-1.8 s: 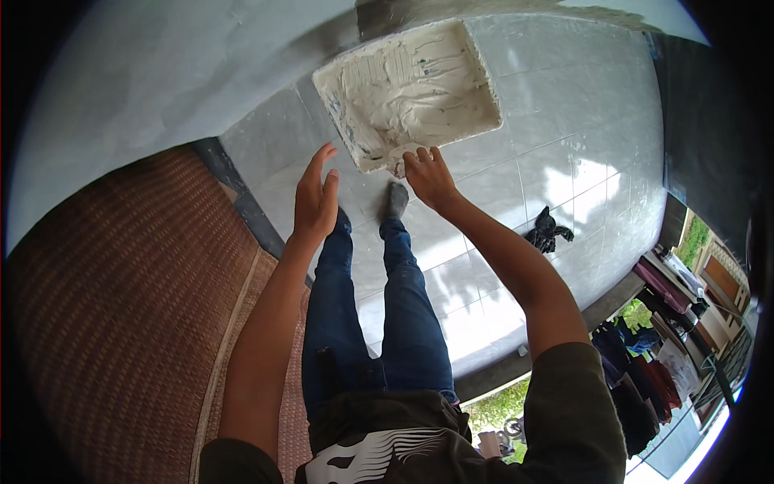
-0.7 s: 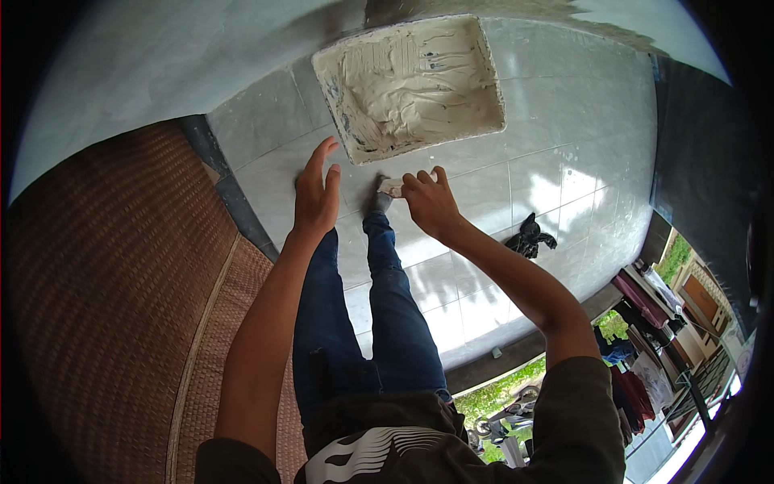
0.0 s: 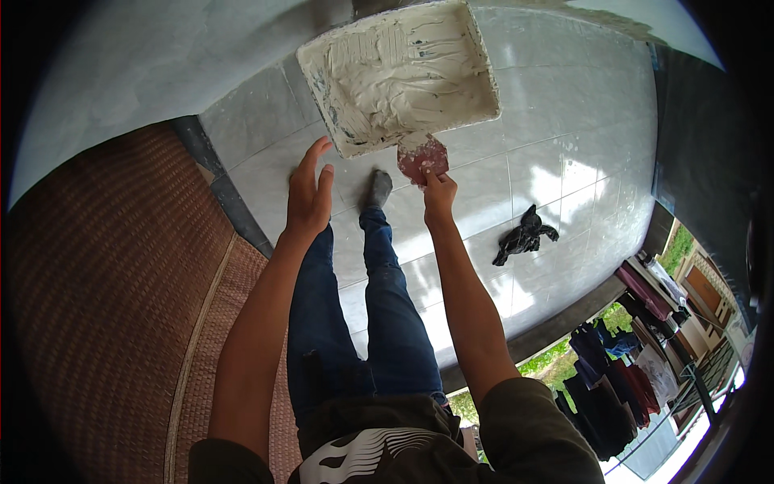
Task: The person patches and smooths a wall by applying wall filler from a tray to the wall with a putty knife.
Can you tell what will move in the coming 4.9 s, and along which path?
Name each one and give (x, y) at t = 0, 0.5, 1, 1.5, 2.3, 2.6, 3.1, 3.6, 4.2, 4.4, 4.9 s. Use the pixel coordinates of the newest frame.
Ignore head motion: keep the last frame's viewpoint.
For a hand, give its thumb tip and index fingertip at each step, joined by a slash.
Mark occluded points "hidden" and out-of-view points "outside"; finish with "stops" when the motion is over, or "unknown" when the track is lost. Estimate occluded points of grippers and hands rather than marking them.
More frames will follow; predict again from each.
red plastic putty scraper: (422, 157) (434, 138) (414, 152) (405, 201) (388, 142) (378, 144) (386, 139) (422, 90) (408, 56) (433, 55) (435, 62)
left hand: (327, 166)/(323, 138) (329, 164)/(324, 134) (327, 177)/(321, 149) (322, 174)/(316, 147) (310, 177)/(304, 151) (313, 176)/(307, 150) (313, 177)/(306, 151) (308, 169)/(302, 142) (304, 156)/(297, 129) (307, 156)/(301, 129) (309, 149)/(304, 123)
right hand: (422, 165)/(418, 175) (443, 148)/(444, 141) (428, 168)/(430, 163) (424, 207)/(417, 201) (393, 143)/(396, 142) (388, 140)/(389, 140) (398, 133)/(396, 131) (429, 100)/(431, 101) (412, 58)/(415, 61) (434, 54)/(435, 58) (437, 64)/(441, 76)

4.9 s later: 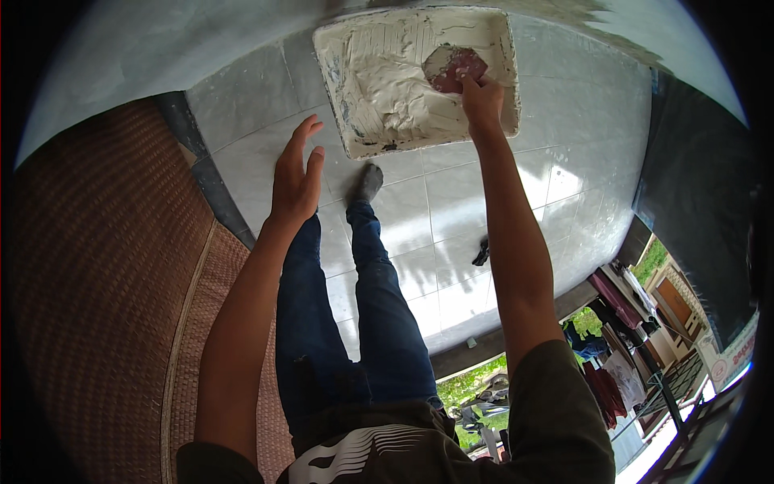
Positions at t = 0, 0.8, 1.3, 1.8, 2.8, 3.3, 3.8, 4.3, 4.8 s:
red plastic putty scraper: (455, 68) (397, 69) (384, 50) (366, 60) hidden hidden hidden hidden hidden
left hand: (317, 149)/(312, 117) (296, 144)/(292, 111) unknown
right hand: (458, 71)/(458, 83) (395, 70)/(388, 72) (383, 48)/(381, 49) (371, 68)/(363, 60) unknown

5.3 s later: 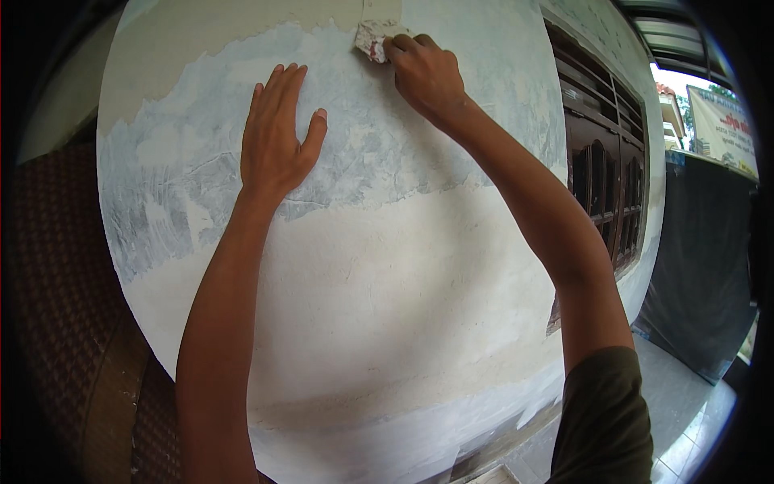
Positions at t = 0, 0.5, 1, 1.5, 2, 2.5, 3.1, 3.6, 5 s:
red plastic putty scraper: (379, 40) (372, 14) (368, 8) (385, 7) (403, 7) (375, 35) (372, 15) (352, 21) (360, 53)
right hand: (403, 57)/(392, 46) (398, 27)/(389, 18) (393, 15)/(388, 12) outside (414, 8)/(410, 3) (404, 43)/(394, 31) (395, 28)/(391, 26) (379, 35)/(375, 26) (382, 68)/(376, 58)

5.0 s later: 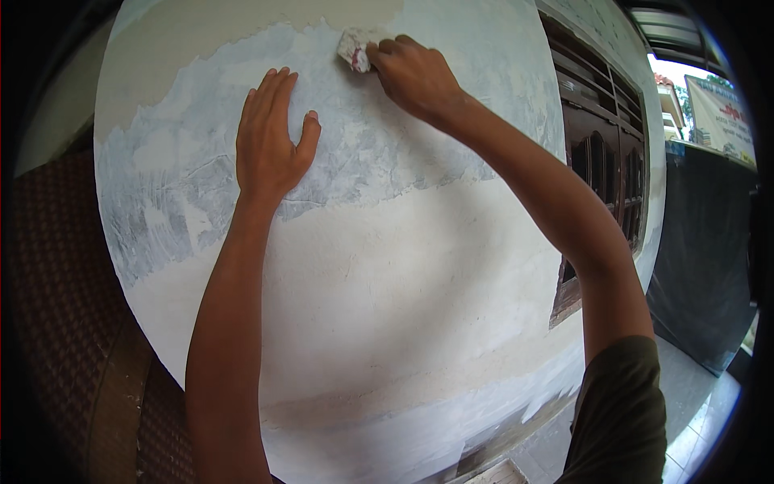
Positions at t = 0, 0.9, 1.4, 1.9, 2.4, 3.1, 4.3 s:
red plastic putty scraper: (357, 50) (340, 17) (373, 8) outside outside (342, 41) outside
right hand: (379, 64)/(373, 54) (362, 27)/(358, 23) (397, 19)/(395, 20) (405, 11)/(407, 13) outside (373, 51)/(368, 49) outside/(351, 0)

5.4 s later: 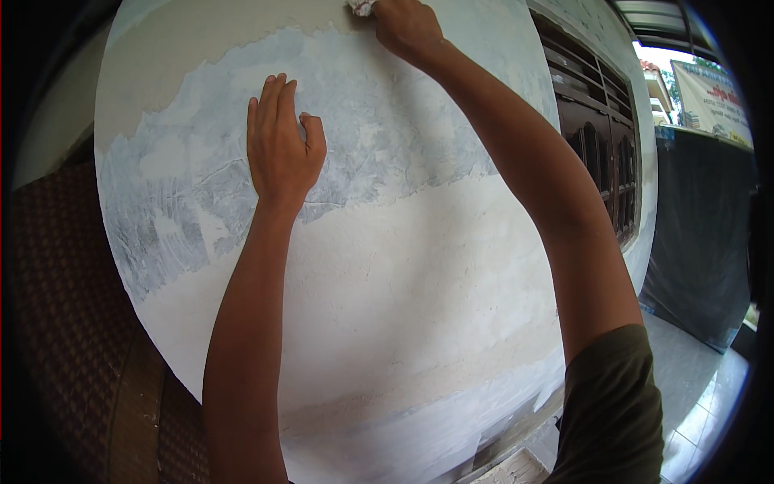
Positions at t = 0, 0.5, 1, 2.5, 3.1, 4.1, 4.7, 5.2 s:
red plastic putty scraper: (362, 6) (378, 7) (378, 7) hidden (326, 8) (360, 5) (344, 49) (332, 45)
right hand: (380, 16)/(383, 21) (398, 22)/(399, 24) (393, 19)/(396, 22) outside (349, 16)/(346, 13) (378, 11)/(378, 10) (369, 67)/(359, 60) (357, 64)/(350, 58)

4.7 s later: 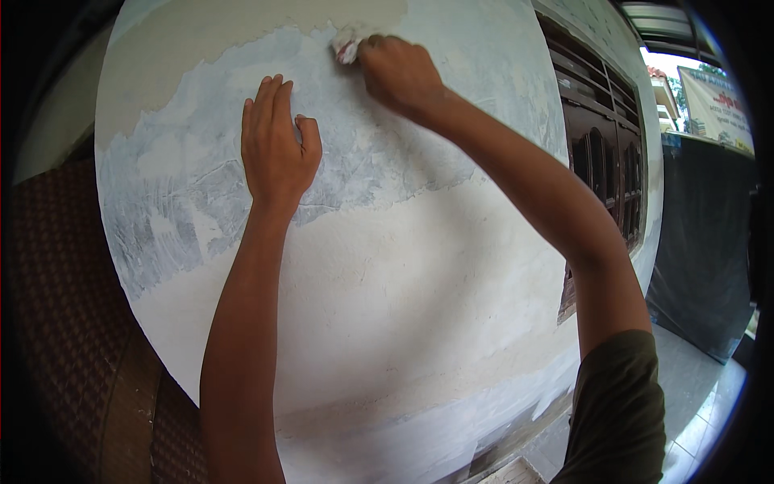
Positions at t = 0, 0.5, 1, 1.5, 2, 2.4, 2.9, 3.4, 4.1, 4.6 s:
red plastic putty scraper: (347, 47) (335, 43) (322, 39) (289, 51) (306, 55) (324, 13) (342, 2) (364, 0) (334, 42) (309, 61)
right hand: (373, 66)/(363, 59) (360, 63)/(353, 56) (347, 53)/(343, 50) (320, 66)/(317, 61) (336, 71)/(331, 67) (340, 25)/(335, 20) (357, 11)/(350, 6) (380, 8)/(380, 6) (354, 56)/(351, 49) (339, 91)/(332, 78)

